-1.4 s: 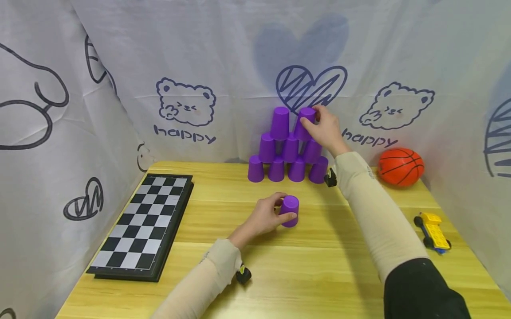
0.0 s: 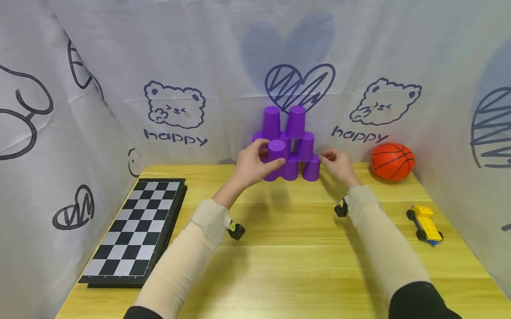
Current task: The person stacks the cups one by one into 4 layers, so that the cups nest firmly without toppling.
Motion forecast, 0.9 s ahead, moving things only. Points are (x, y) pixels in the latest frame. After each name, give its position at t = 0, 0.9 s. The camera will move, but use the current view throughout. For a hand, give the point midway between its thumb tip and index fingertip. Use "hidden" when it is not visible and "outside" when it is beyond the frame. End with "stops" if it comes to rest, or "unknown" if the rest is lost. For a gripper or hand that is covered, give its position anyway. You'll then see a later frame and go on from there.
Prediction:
purple plastic cup: (276, 155) (284, 97)
left hand: (275, 154) (281, 97)

